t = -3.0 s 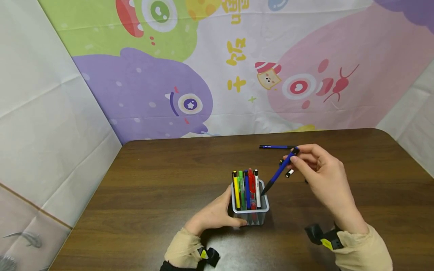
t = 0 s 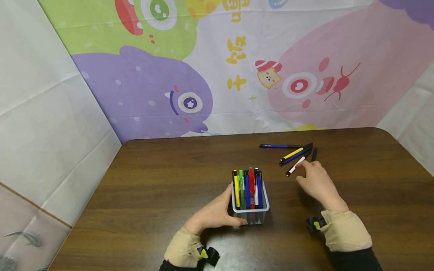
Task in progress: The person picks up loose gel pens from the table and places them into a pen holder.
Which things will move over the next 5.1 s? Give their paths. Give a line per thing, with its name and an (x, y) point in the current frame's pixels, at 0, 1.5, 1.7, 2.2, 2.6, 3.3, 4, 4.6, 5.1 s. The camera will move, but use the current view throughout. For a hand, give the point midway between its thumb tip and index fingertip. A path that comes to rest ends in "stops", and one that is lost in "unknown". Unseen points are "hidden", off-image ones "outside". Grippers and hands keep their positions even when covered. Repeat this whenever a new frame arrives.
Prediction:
black gel pen: (313, 162) (313, 164) (313, 164) (314, 166) (322, 162) (317, 155) (302, 157) (257, 184) (240, 192)
right hand: (291, 170) (308, 181) (310, 180) (311, 179) (321, 165) (324, 143) (318, 137) (258, 161) (236, 174)

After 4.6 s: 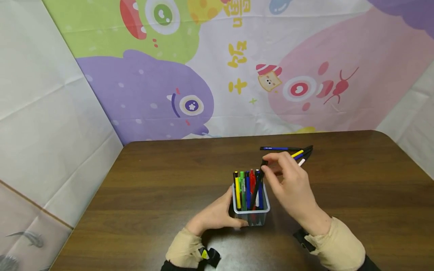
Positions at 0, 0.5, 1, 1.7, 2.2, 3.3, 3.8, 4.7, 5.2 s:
black gel pen: (258, 185) (241, 194) stops
right hand: (259, 163) (237, 175) (235, 176) (239, 172) (279, 157) (284, 177) (287, 179) (287, 159) (292, 149)

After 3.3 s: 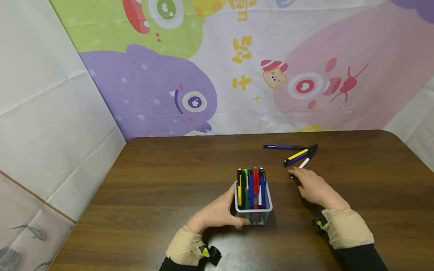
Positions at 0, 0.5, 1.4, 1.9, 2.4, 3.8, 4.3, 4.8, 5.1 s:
white gel pen: (304, 163) (304, 168) (301, 159) (301, 162) (284, 171) (251, 192) stops
right hand: (287, 176) (290, 178) (291, 158) (297, 147) (289, 151) (247, 173) (248, 172) (267, 159) (288, 151)

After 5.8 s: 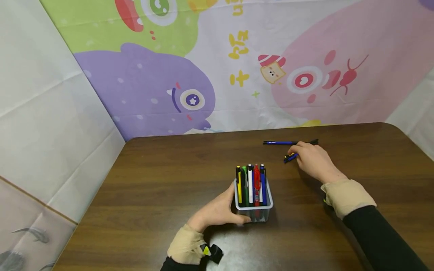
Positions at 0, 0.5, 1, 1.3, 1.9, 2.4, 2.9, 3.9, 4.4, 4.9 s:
blue gel pen: (294, 157) (291, 160) (290, 162) (291, 162) (292, 152) (295, 142) (292, 158) (246, 185) (238, 193) (238, 191)
right hand: (288, 154) (284, 158) (285, 158) (285, 158) (287, 155) (290, 143) (293, 134) (244, 167) (233, 176) (234, 174)

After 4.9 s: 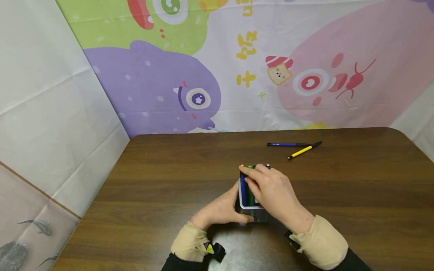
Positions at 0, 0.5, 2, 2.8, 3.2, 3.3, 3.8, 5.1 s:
yellow gel pen: (304, 150) (304, 150) (306, 150) (305, 153) (304, 157) (303, 157) (286, 151) (260, 179)
right hand: (239, 172) (241, 170) (288, 157) (289, 161) (287, 162) (287, 161) (283, 150) (257, 158)

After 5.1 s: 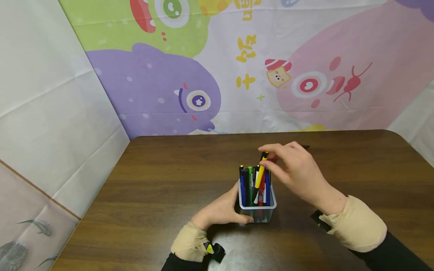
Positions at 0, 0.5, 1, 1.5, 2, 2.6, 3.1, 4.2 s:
yellow gel pen: (260, 178) (251, 193) stops
blue gel pen: (305, 147) (305, 147) (305, 147) (305, 147) (305, 147) (281, 146) (284, 150) (274, 144)
right hand: (256, 158) (244, 174) (244, 173) (262, 146) (277, 144) (276, 150) (277, 153) (275, 146)

